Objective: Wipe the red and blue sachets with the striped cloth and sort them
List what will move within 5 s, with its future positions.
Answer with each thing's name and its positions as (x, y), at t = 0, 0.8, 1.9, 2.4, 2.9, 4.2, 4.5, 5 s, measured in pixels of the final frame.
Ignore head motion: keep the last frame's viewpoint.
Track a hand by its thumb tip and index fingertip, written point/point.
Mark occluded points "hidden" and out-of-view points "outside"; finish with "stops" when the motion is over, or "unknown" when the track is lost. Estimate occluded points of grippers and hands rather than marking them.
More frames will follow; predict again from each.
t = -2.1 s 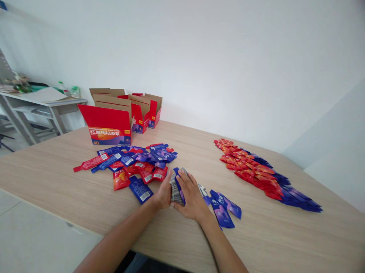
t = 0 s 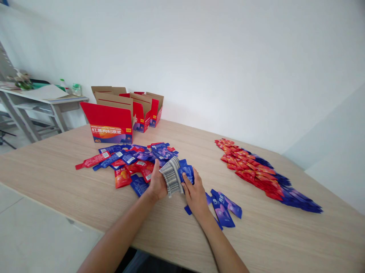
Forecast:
striped cloth: (172, 176) (180, 188) (180, 195) (177, 172) (179, 187) (161, 165) (162, 168) (174, 174)
blue sachet: (186, 174) (187, 178) (187, 175) (175, 175) (190, 174) (154, 152) (153, 154) hidden
blue sachet: (212, 208) (212, 208) (212, 208) (212, 208) (212, 208) (195, 192) (197, 188) (207, 179)
left hand: (158, 160)/(180, 162) (179, 172)/(195, 178) (180, 174)/(196, 179) (165, 162)/(178, 164) (190, 190)/(196, 187) (163, 157)/(157, 155) (159, 157)/(157, 159) (169, 163)/(173, 164)
right hand: (184, 184)/(183, 172) (179, 192)/(188, 172) (183, 189)/(185, 173) (175, 192)/(173, 176) (176, 192)/(185, 171) (194, 200)/(191, 185) (193, 195)/(196, 177) (212, 171)/(211, 180)

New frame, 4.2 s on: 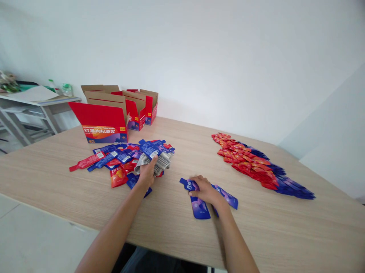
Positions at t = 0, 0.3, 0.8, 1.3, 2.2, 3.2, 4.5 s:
striped cloth: (157, 162) (158, 165) (170, 170) (182, 184) (179, 189) (173, 174) (174, 176)
blue sachet: (191, 187) (193, 183) (202, 173) (195, 177) (183, 171) (187, 170) (182, 173)
left hand: (159, 154)/(152, 153) (155, 155)/(152, 156) (165, 160)/(169, 161) (182, 180)/(188, 177) (180, 174)/(190, 173) (154, 158)/(178, 162) (160, 160)/(184, 163)
right hand: (192, 195)/(188, 181) (190, 190)/(193, 173) (208, 166)/(207, 175) (200, 167)/(204, 164) (184, 178)/(183, 167) (186, 176)/(183, 170) (173, 191)/(182, 167)

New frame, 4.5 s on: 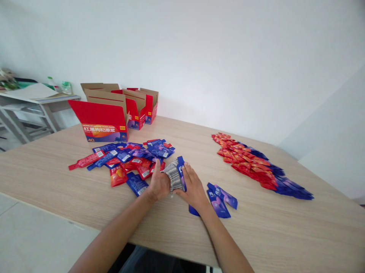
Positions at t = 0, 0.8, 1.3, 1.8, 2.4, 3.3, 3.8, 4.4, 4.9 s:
striped cloth: (174, 176) (173, 169) (184, 177) (178, 170) (177, 181) (171, 176) (178, 185) (172, 178) (171, 172)
blue sachet: (182, 173) (172, 175) (173, 176) (170, 177) (186, 172) (184, 169) (187, 167) (180, 176) (175, 178)
left hand: (160, 160)/(184, 162) (153, 158)/(179, 159) (164, 164)/(184, 169) (155, 159)/(178, 162) (168, 163)/(189, 167) (157, 159)/(180, 161) (168, 165)/(190, 172) (159, 160)/(183, 163) (154, 158)/(179, 160)
right hand: (172, 190)/(182, 166) (175, 191)/(170, 174) (171, 193)/(173, 175) (172, 195)/(171, 176) (185, 179)/(183, 169) (182, 178)/(182, 170) (186, 176)/(185, 167) (172, 191)/(177, 172) (174, 194)/(172, 173)

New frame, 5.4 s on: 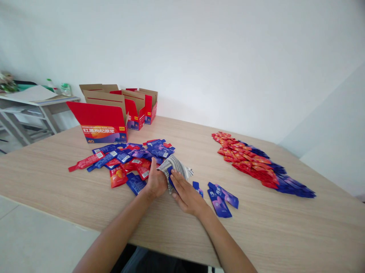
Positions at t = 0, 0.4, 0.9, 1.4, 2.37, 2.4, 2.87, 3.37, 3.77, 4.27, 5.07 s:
striped cloth: (175, 168) (186, 179) (181, 178) (174, 169) (180, 173) (180, 174) (178, 187) (174, 179) (169, 170) (158, 166) (165, 169)
blue sachet: (171, 177) (176, 176) (176, 174) (172, 174) (174, 176) (175, 176) (185, 171) (185, 170) (163, 154) (154, 154) (155, 153)
blue sachet: (198, 193) (198, 193) (198, 193) (198, 193) (198, 193) (198, 193) (198, 193) (198, 193) (198, 193) (197, 202) (193, 198)
left hand: (156, 159)/(179, 161) (167, 165)/(189, 171) (165, 162)/(187, 166) (155, 159)/(179, 161) (161, 161)/(183, 167) (162, 161)/(185, 168) (180, 175)/(192, 174) (186, 186)/(184, 171) (167, 161)/(162, 157) (166, 160)/(155, 152) (159, 161)/(162, 160)
right hand: (174, 194)/(170, 176) (175, 192)/(174, 176) (176, 189)/(174, 173) (172, 193)/(168, 176) (169, 198)/(171, 176) (170, 198)/(172, 176) (169, 193)/(176, 172) (172, 191)/(181, 166) (190, 175)/(195, 164) (195, 202)/(191, 181) (182, 189)/(192, 174)

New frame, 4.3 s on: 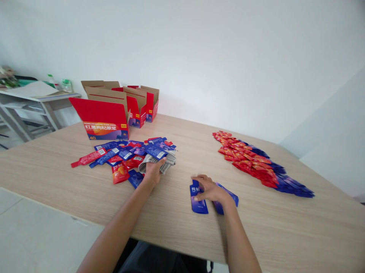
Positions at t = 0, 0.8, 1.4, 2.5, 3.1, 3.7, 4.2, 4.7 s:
striped cloth: (160, 163) (166, 167) (173, 169) (179, 182) (176, 176) (179, 182) (173, 176) (172, 172)
blue sachet: (198, 199) (194, 194) (198, 186) (187, 185) (182, 167) (187, 165) stops
left hand: (167, 157)/(157, 150) (160, 159)/(164, 158) (171, 162)/(176, 162) (193, 186)/(190, 179) (181, 169)/(185, 167) (177, 165)/(188, 167) (164, 157)/(184, 161) (162, 156)/(182, 160)
right hand: (196, 199)/(192, 179) (183, 186)/(192, 171) (199, 168)/(198, 172) (191, 170)/(195, 165) (185, 175)/(185, 164) (186, 175)/(187, 162) (178, 182)/(178, 167) (177, 185)/(176, 172)

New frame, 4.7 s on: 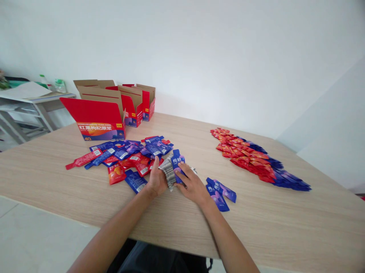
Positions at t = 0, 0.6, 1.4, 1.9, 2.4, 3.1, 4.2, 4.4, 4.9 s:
striped cloth: (169, 171) (166, 170) (171, 166) (184, 176) (180, 170) (187, 181) (182, 173) (180, 172) (176, 167)
blue sachet: (179, 165) (175, 171) (174, 182) (177, 172) (172, 174) (176, 172) (172, 181) stops
left hand: (158, 155)/(179, 158) (155, 155)/(176, 157) (153, 155)/(175, 155) (169, 163)/(189, 168) (160, 160)/(182, 162) (169, 163)/(191, 169) (165, 161)/(183, 166) (164, 160)/(181, 165) (161, 156)/(179, 163)
right hand: (175, 184)/(173, 171) (173, 190)/(169, 175) (168, 199)/(167, 174) (175, 194)/(175, 171) (169, 193)/(172, 172) (169, 192)/(173, 171) (166, 200)/(168, 171) (167, 199)/(167, 170) (163, 202)/(168, 170)

